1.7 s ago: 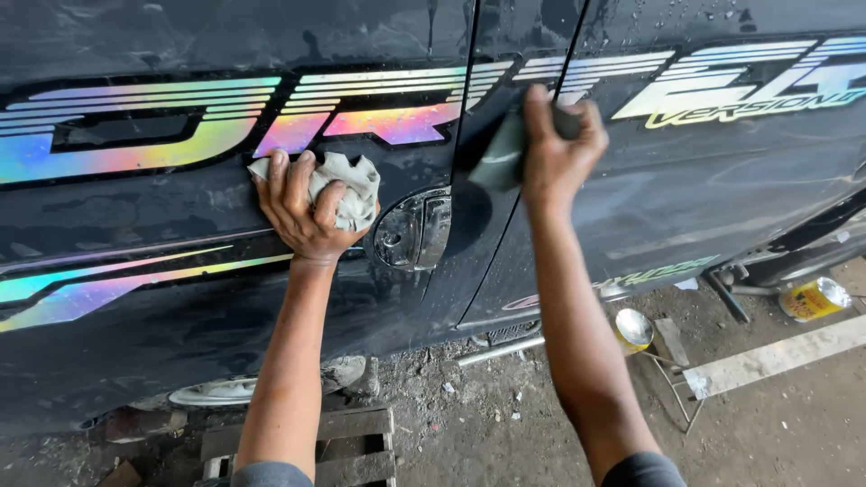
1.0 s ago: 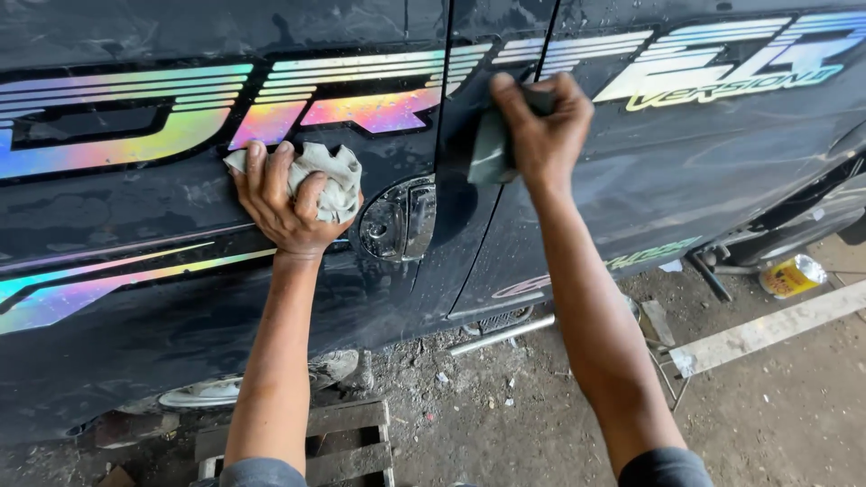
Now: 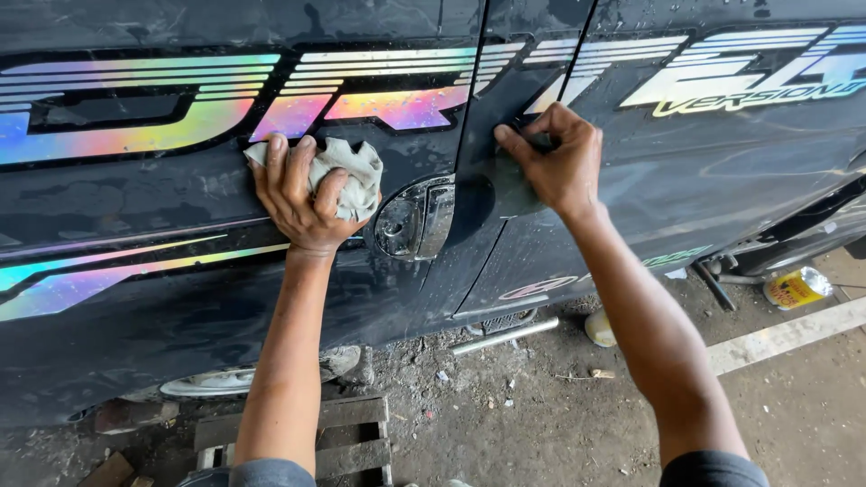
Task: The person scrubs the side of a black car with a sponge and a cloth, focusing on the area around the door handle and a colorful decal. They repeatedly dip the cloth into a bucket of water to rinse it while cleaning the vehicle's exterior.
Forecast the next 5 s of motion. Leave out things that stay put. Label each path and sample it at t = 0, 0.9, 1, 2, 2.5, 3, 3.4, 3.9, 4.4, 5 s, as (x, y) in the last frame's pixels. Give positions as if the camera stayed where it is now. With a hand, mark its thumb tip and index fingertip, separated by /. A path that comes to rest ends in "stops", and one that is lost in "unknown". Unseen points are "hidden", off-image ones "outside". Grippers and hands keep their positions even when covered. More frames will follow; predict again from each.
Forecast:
flat dark green sponge pad: (517, 176) (526, 193) (545, 169) (554, 160) (518, 199) (501, 185) (504, 147) (524, 139) (501, 223) (518, 181)
right hand: (518, 114)/(545, 127) (516, 144)/(550, 153) (523, 141)/(553, 154) (528, 146)/(562, 150) (495, 157)/(536, 160) (470, 158)/(503, 160) (496, 92)/(524, 108) (497, 105)/(536, 123) (506, 170)/(538, 192) (525, 151)/(551, 177)

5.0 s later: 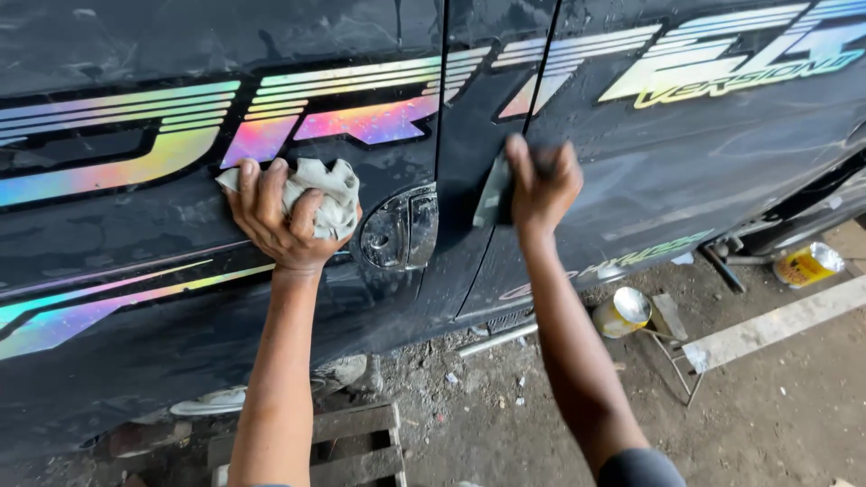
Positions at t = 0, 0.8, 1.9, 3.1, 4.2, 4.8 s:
light grey cloth: (323, 192) (323, 193) (324, 193) (480, 360) outside outside
flat dark green sponge pad: (499, 189) (490, 226) (476, 209) (589, 337) outside (319, 480)
left hand: (346, 180)/(315, 189) (349, 188)/(313, 191) (342, 186)/(316, 193) (490, 369)/(471, 363) outside outside
right hand: (505, 159)/(532, 183) (473, 179)/(507, 193) (468, 171)/(506, 171) (568, 326)/(564, 312) outside (325, 482)/(306, 477)

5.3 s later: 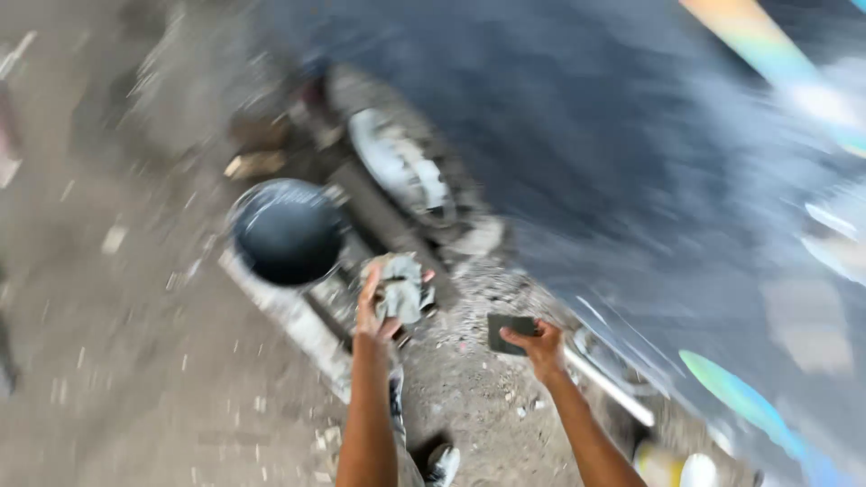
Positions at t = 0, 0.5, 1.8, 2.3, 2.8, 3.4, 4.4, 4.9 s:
light grey cloth: (399, 287) (766, 236) (754, 15) (741, 30) (741, 31) (751, 17) (766, 26) (763, 28)
flat dark green sponge pad: (510, 334) (563, 403) (742, 246) (699, 230) (687, 224) (651, 210) (698, 254) (720, 275)
left hand: (368, 271)/(394, 261) (782, 236)/(795, 215) (727, 71)/(790, 64) (733, 68)/(789, 67) (730, 70)/(784, 68) (729, 73)/(787, 67) (742, 72)/(805, 69) (749, 67)/(811, 64)
right hand: (503, 333)/(513, 325) (567, 409)/(577, 397) (704, 225)/(759, 245) (671, 218)/(729, 233) (641, 217)/(693, 230) (629, 212)/(688, 223) (658, 216)/(709, 231) (686, 257)/(700, 277)

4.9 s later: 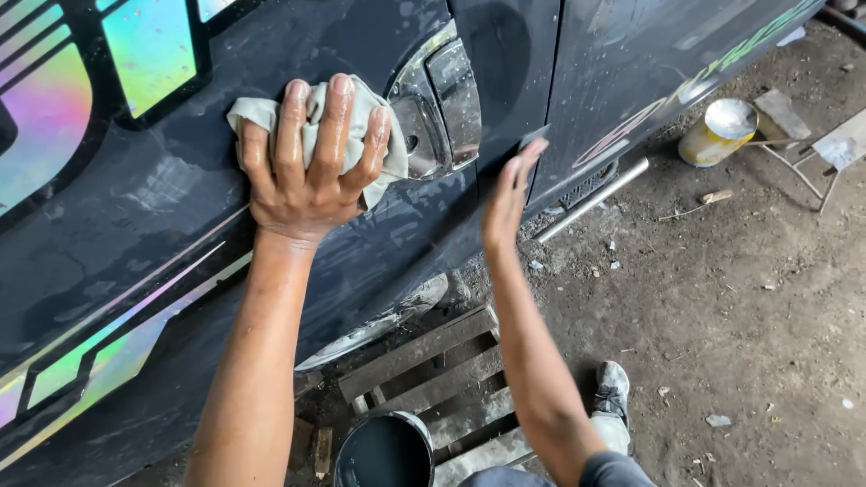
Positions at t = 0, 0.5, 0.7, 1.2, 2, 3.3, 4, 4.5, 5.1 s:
light grey cloth: (325, 133) (324, 133) (323, 131) (322, 130) (320, 123) (320, 122) (350, 137) (362, 142) (359, 148)
flat dark green sponge pad: (530, 141) (512, 168) (553, 195) (542, 206) (497, 193) (502, 179) (505, 206) (507, 224) (510, 218)
left hand: (355, 139)/(372, 114) (356, 143)/(375, 113) (351, 139)/(371, 110) (355, 136)/(377, 109) (351, 145)/(368, 115) (346, 136)/(365, 107) (363, 141)/(392, 119) (360, 134)/(406, 119) (370, 171)/(380, 130)
right hand: (506, 169)/(527, 149) (518, 172)/(502, 177) (550, 195)/(542, 193) (547, 201)/(546, 200) (490, 194)/(488, 193) (492, 179)/(504, 147) (499, 209)/(480, 217) (500, 225)/(499, 219) (512, 212)/(501, 211)

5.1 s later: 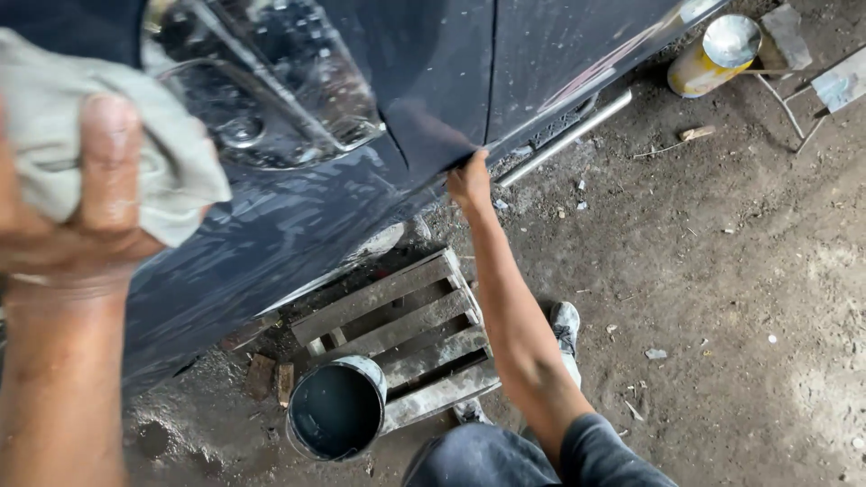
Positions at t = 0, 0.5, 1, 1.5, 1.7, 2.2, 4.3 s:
light grey cloth: (95, 142) (24, 263) outside outside (259, 390) (528, 285) outside
flat dark green sponge pad: (460, 162) (424, 198) (420, 215) (434, 237) (433, 269) (483, 278) hidden
right hand: (462, 155)/(451, 152) (433, 197)/(436, 175) (410, 227)/(409, 198) (441, 259)/(435, 243) (440, 278)/(429, 259) (490, 289)/(446, 257) outside

